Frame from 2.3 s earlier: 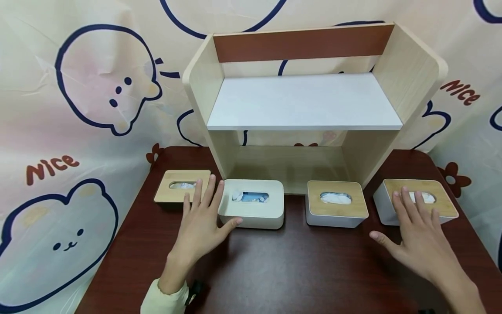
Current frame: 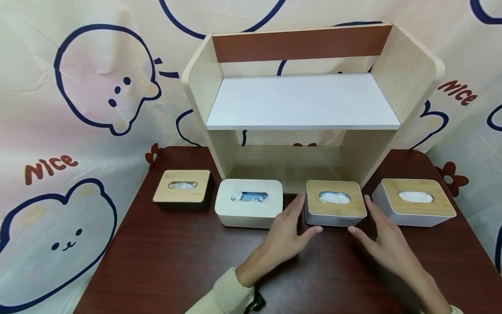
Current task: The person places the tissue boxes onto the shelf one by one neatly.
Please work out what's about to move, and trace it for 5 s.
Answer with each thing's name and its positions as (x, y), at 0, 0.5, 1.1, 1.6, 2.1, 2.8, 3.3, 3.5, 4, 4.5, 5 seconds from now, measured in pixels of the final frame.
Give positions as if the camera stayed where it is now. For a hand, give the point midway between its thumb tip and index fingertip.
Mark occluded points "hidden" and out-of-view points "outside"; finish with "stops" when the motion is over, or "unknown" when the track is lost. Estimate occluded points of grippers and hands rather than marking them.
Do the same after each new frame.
small white tissue box with bamboo lid: (335, 202) (335, 202) (336, 203) (334, 202) (332, 193) (329, 175) (328, 170) stops
left hand: (308, 208) (308, 209) (306, 206) (305, 205) (307, 198) (304, 180) (304, 174) stops
right hand: (352, 210) (354, 209) (353, 210) (352, 209) (351, 199) (347, 181) (345, 175) stops

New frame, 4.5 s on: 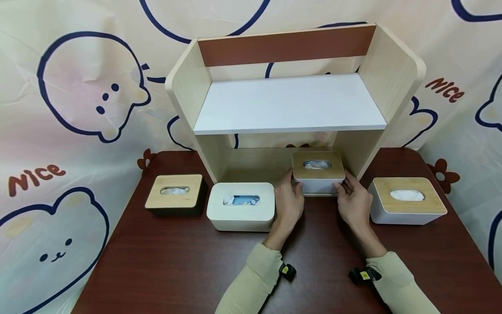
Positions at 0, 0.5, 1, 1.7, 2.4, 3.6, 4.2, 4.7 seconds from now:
left hand: (294, 174) (294, 172) (301, 171) (281, 178) (248, 187) (208, 207) (208, 209) (209, 211)
right hand: (335, 175) (335, 176) (335, 176) (321, 182) (295, 193) (265, 210) stops

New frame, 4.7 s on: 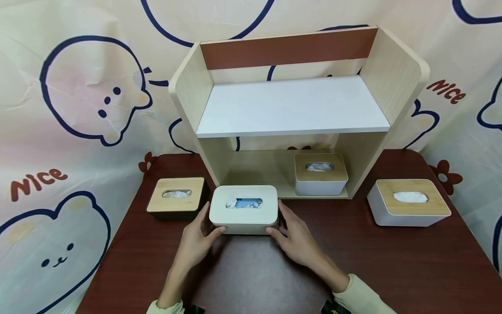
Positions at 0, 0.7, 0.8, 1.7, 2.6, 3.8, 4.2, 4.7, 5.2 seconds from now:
cream tissue box: (244, 209) (246, 210) (246, 209) (256, 192) (256, 178) (257, 174) stops
left hand: (211, 214) (214, 216) (214, 216) (225, 199) (227, 183) (229, 179) (230, 179) (228, 179) (227, 177)
right hand: (268, 213) (271, 214) (271, 214) (282, 195) (281, 182) (279, 176) stops

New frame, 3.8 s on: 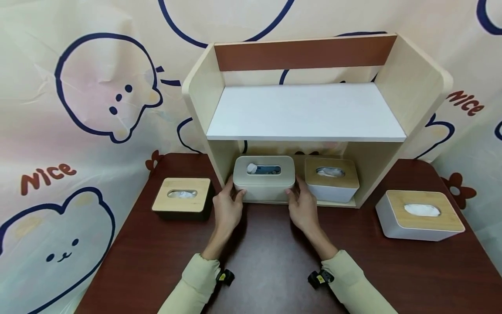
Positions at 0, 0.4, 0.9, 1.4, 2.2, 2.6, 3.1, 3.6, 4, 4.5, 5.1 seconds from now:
left hand: (236, 181) (237, 181) (235, 181) (234, 179) (239, 184) (234, 195) (215, 204) (194, 205) (179, 206) (160, 207) (151, 203)
right hand: (286, 181) (287, 181) (287, 181) (287, 179) (280, 184) (272, 199) (256, 207) (240, 210) (233, 212) (225, 210) (222, 207)

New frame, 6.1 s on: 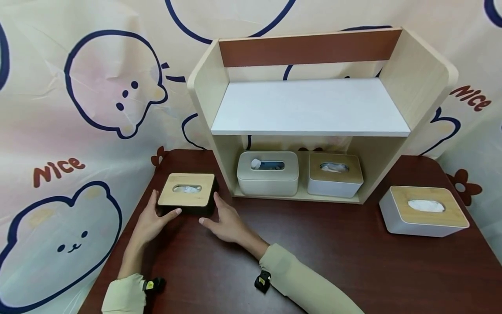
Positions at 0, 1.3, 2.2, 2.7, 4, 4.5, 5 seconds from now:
dark green tissue box with wooden lid: (187, 194) (189, 202) (199, 208) (218, 203) (264, 179) (263, 169) (259, 148)
left hand: (163, 199) (157, 214) (165, 222) (183, 214) (224, 188) (218, 179) (209, 159)
right hand: (203, 204) (210, 198) (225, 206) (244, 203) (294, 187) (298, 179) (300, 159)

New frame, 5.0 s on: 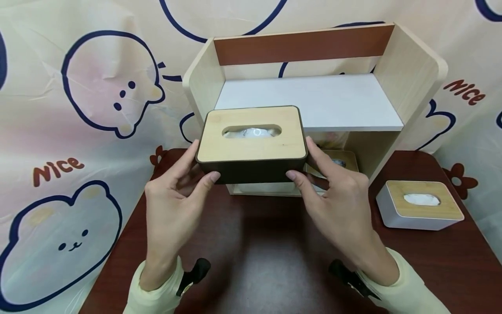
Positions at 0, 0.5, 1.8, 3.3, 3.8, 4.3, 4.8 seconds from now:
dark green tissue box with wooden lid: (253, 145) (249, 115) (253, 96) stops
left hand: (204, 156) (202, 122) (215, 100) (213, 122) (230, 152) (243, 172) (262, 185)
right hand: (293, 155) (288, 123) (281, 97) (293, 118) (295, 149) (297, 173) (312, 187)

